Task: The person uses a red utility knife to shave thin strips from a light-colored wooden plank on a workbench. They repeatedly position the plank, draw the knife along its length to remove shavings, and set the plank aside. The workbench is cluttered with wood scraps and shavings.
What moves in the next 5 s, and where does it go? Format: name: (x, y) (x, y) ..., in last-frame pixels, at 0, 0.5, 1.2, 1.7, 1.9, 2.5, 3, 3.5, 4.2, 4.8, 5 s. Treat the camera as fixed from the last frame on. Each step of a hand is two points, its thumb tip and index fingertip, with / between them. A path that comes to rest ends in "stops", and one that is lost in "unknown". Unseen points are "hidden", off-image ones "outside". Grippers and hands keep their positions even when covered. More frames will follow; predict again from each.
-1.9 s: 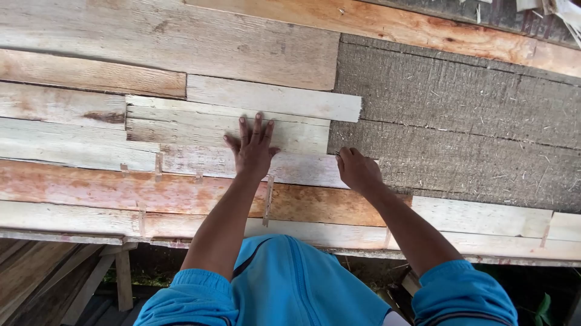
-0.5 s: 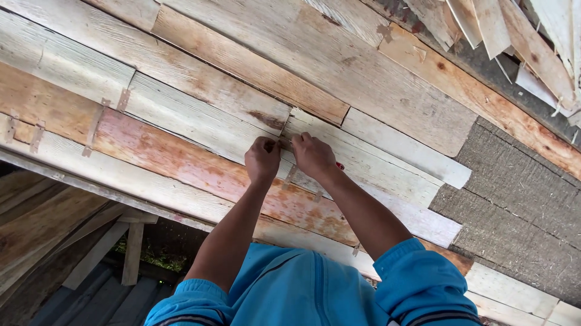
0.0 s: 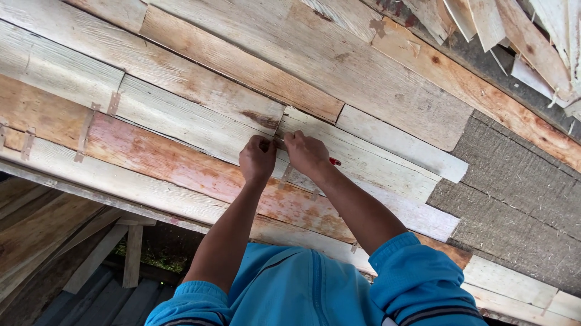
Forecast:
light-colored wooden veneer plank: (356, 158) (356, 159) (356, 161) (359, 161) (360, 163) (418, 199) (553, 215) (549, 196) (550, 188) outside outside
red utility knife: (334, 161) (338, 164) (353, 168) (351, 173) (355, 179) (395, 234) (494, 289) (485, 248) (503, 251) (558, 268) (561, 265)
left hand: (273, 143)/(267, 144) (271, 144)/(266, 145) (272, 144)/(267, 146) (273, 146)/(269, 145) (277, 149)/(271, 151) (316, 168)/(312, 165) (438, 224)/(432, 220) (462, 247)/(456, 246) (504, 258)/(495, 254) (517, 259)/(513, 257) (523, 261)/(518, 258)
right hand: (290, 146)/(293, 148) (295, 150)/(296, 147) (308, 155)/(309, 154) (309, 157)/(310, 155) (313, 163)/(313, 161) (359, 202)/(361, 198) (479, 251)/(477, 251) (487, 253)/(481, 241) (501, 246)/(496, 245) (551, 264)/(549, 259) (555, 261)/(550, 255)

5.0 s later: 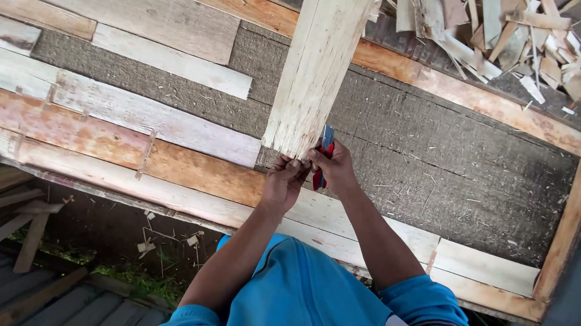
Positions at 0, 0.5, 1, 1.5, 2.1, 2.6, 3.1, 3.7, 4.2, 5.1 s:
light-colored wooden veneer plank: (320, 68) (304, 73) (272, 80) (274, 84) (284, 104) (294, 106) (293, 103) (290, 106) (300, 108) (298, 111)
red utility knife: (324, 157) (323, 155) (312, 157) (312, 161) (345, 166) (348, 156) (317, 115) (317, 116) (325, 111) hidden
left hand: (297, 163)/(289, 160) (298, 166)/(288, 168) (283, 159)/(275, 151) (285, 162)/(277, 152) (283, 153)/(277, 145) (301, 117)/(285, 79) (302, 111)/(278, 78) (302, 114)/(275, 85) (306, 113)/(279, 81) (304, 112)/(272, 71)
right hand: (309, 150)/(313, 148) (310, 148)/(311, 149) (297, 154)/(299, 154) (296, 157)/(299, 154) (333, 170)/(334, 163) (343, 161)/(349, 159) (316, 124)/(317, 112) (314, 124)/(313, 116) (325, 118)/(324, 115) (270, 63)/(276, 63)

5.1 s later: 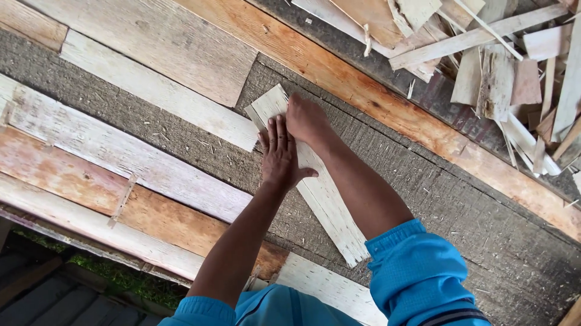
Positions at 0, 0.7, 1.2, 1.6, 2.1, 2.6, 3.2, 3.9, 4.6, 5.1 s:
red utility knife: hidden hidden hidden hidden (303, 124) (310, 138) (326, 164) (345, 193) (366, 229) (379, 252)
right hand: (286, 110)/(293, 107) (285, 104)/(292, 103) (286, 110)/(293, 107) (300, 128)/(304, 129) (306, 136)/(310, 135) (310, 152)/(315, 147) (326, 169)/(328, 168) (346, 205)/(350, 203) (359, 228)/(360, 224) (384, 264)/(385, 255)

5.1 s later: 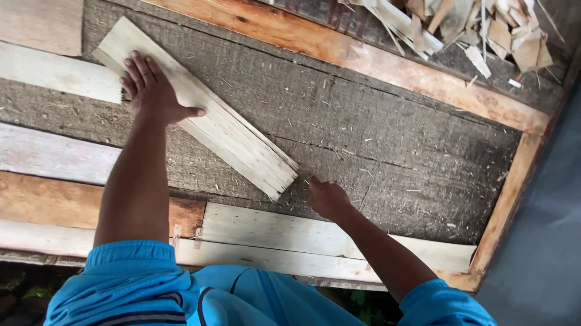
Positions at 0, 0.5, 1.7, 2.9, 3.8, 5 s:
light-colored wooden veneer plank: (198, 109) (203, 114) (216, 123) outside outside outside
red utility knife: (308, 183) (315, 173) (300, 180) (101, 208) (75, 152) (83, 150)
left hand: (206, 115)/(145, 56) (231, 138)/(208, 96) (227, 159)/(202, 134) (5, 144)/(12, 131) outside outside
right hand: (314, 193)/(315, 185) (306, 176)/(311, 171) (285, 188)/(303, 175) (77, 197)/(91, 186) (51, 134)/(68, 129) (68, 138)/(83, 131)

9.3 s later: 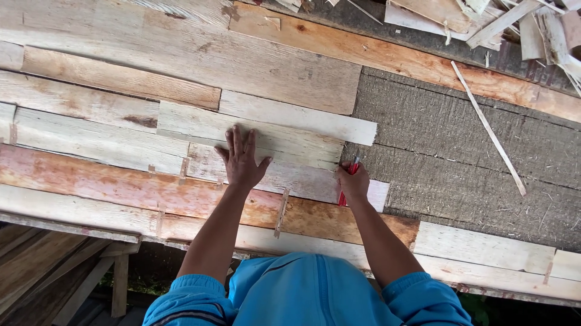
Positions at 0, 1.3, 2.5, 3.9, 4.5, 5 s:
light-colored wooden veneer plank: (251, 135) (382, 121) (509, 164) (560, 175) (499, 138) (432, 127)
red utility knife: (350, 177) (443, 214) (508, 195) (573, 166) (546, 183) (478, 188)
left hand: (270, 160)/(254, 130) (421, 196)/(448, 162) (539, 148)/(538, 139) outside (529, 209)/(545, 208) (442, 185)/(454, 183)
right hand: (337, 170)/(343, 166) (445, 195)/(447, 196) (513, 178)/(503, 171) (558, 173)/(536, 164) (537, 186)/(523, 182) (463, 185)/(460, 180)

